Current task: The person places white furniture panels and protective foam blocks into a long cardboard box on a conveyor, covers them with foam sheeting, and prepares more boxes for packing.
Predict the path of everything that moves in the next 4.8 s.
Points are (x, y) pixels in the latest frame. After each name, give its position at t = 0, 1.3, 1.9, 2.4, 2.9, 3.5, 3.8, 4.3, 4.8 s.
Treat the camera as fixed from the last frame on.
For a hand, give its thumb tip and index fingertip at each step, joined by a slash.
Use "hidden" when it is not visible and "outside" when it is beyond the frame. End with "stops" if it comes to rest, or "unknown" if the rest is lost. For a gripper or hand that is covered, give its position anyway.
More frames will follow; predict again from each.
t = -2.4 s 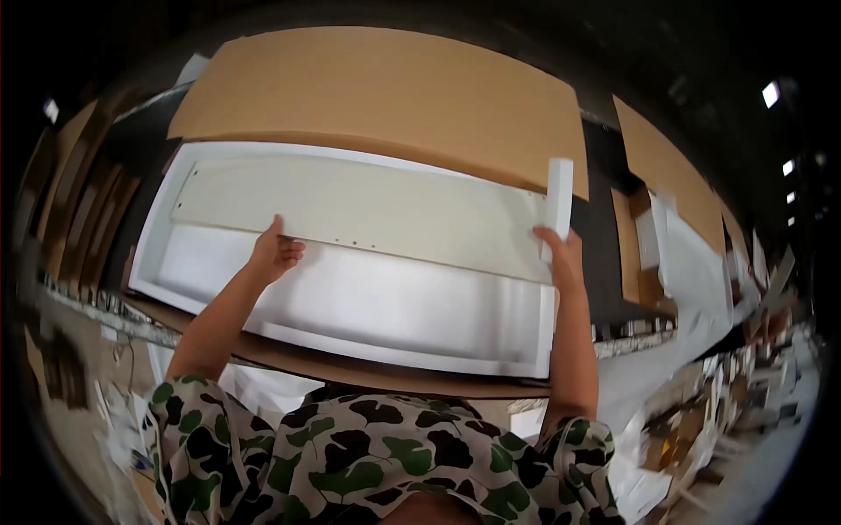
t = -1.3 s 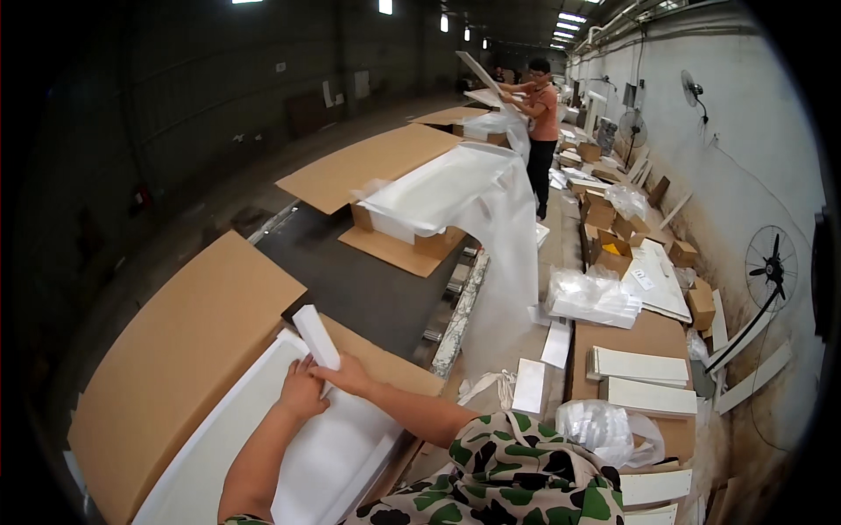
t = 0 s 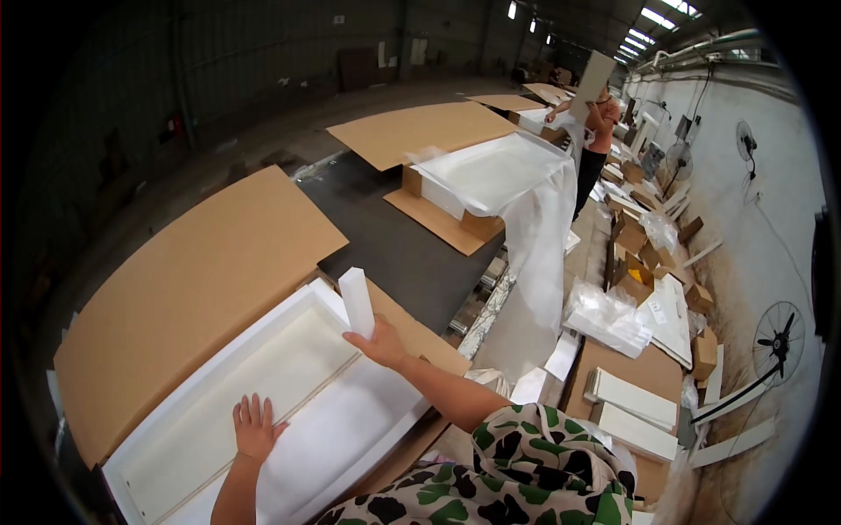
white foam block: (357, 307) (347, 327) (390, 356) (410, 336) hidden hidden hidden hidden hidden
left hand: (284, 426)/(266, 402) (198, 485)/(180, 468) (303, 522)/(298, 517) outside outside outside outside outside unknown
right hand: (347, 335)/(359, 319) (365, 343)/(363, 310) (399, 371)/(398, 346) (421, 354)/(419, 332) (299, 415)/(288, 398) outside outside outside outside

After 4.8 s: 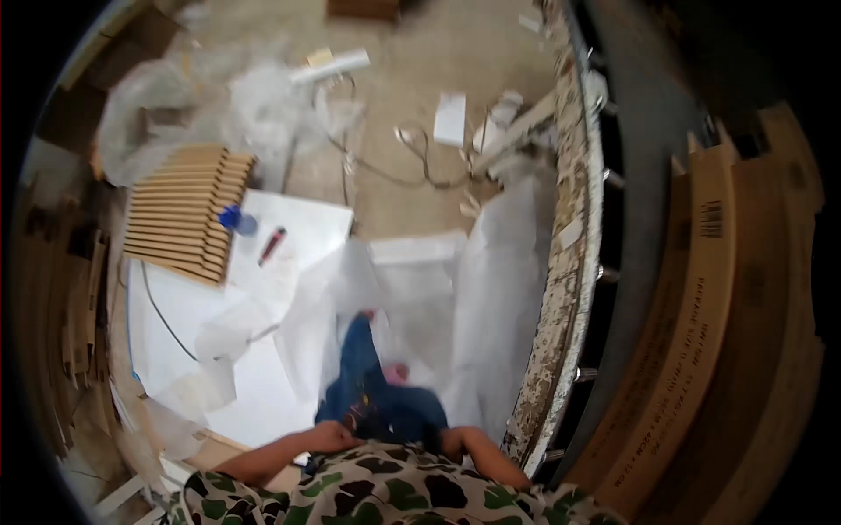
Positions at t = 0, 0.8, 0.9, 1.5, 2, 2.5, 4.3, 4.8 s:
left hand: (360, 443)/(340, 449) (468, 250)/(469, 245) (492, 258)/(497, 251) (513, 264)/(519, 252) (513, 264)/(516, 251) (509, 263)/(511, 250) unknown
right hand: (446, 458)/(446, 457) (520, 288)/(532, 282) (515, 289)/(526, 286) (511, 286)/(519, 287) (618, 257)/(622, 256) (610, 242)/(610, 242) unknown

